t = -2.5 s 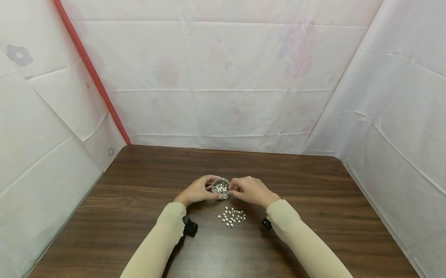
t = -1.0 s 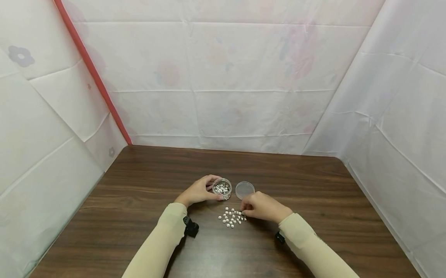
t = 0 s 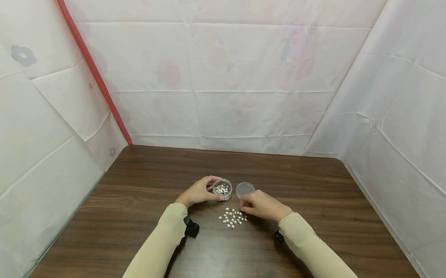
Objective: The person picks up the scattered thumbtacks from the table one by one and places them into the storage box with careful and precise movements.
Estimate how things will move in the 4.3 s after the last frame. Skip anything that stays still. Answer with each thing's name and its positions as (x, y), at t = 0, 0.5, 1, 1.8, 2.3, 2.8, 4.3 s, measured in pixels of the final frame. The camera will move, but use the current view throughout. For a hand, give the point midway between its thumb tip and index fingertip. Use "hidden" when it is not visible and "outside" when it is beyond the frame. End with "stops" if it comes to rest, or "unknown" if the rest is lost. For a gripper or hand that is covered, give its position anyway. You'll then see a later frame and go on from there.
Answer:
silver thumbtack: (241, 209) (236, 200) (231, 190) (226, 185) hidden hidden hidden
right hand: (236, 210) (232, 201) (225, 191) (221, 186) (224, 190) (229, 200) (241, 217)

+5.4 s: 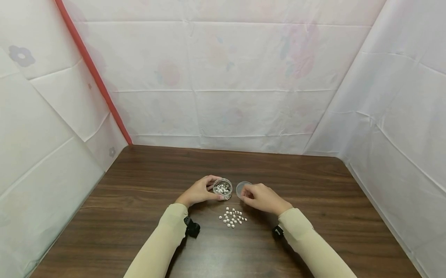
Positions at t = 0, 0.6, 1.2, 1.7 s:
silver thumbtack: (241, 198) (231, 188) (226, 184) hidden
right hand: (236, 199) (226, 189) (222, 186) unknown

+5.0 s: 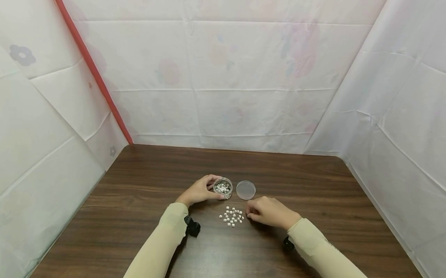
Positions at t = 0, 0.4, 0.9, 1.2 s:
silver thumbtack: (247, 216) (247, 209) (241, 197) hidden
right hand: (243, 217) (242, 210) (236, 198) unknown

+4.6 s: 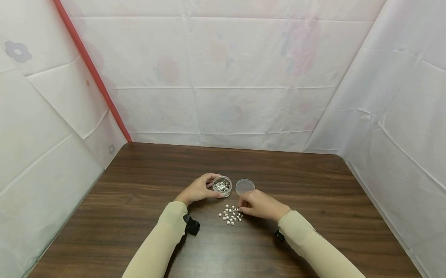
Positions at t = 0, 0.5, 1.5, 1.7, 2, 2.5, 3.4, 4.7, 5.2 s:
silver thumbtack: (240, 209) (239, 210) (240, 208) (239, 205) (237, 199) (232, 187) (227, 182) hidden hidden
right hand: (234, 211) (234, 212) (235, 209) (234, 206) (232, 200) (226, 189) (222, 183) (234, 199) unknown

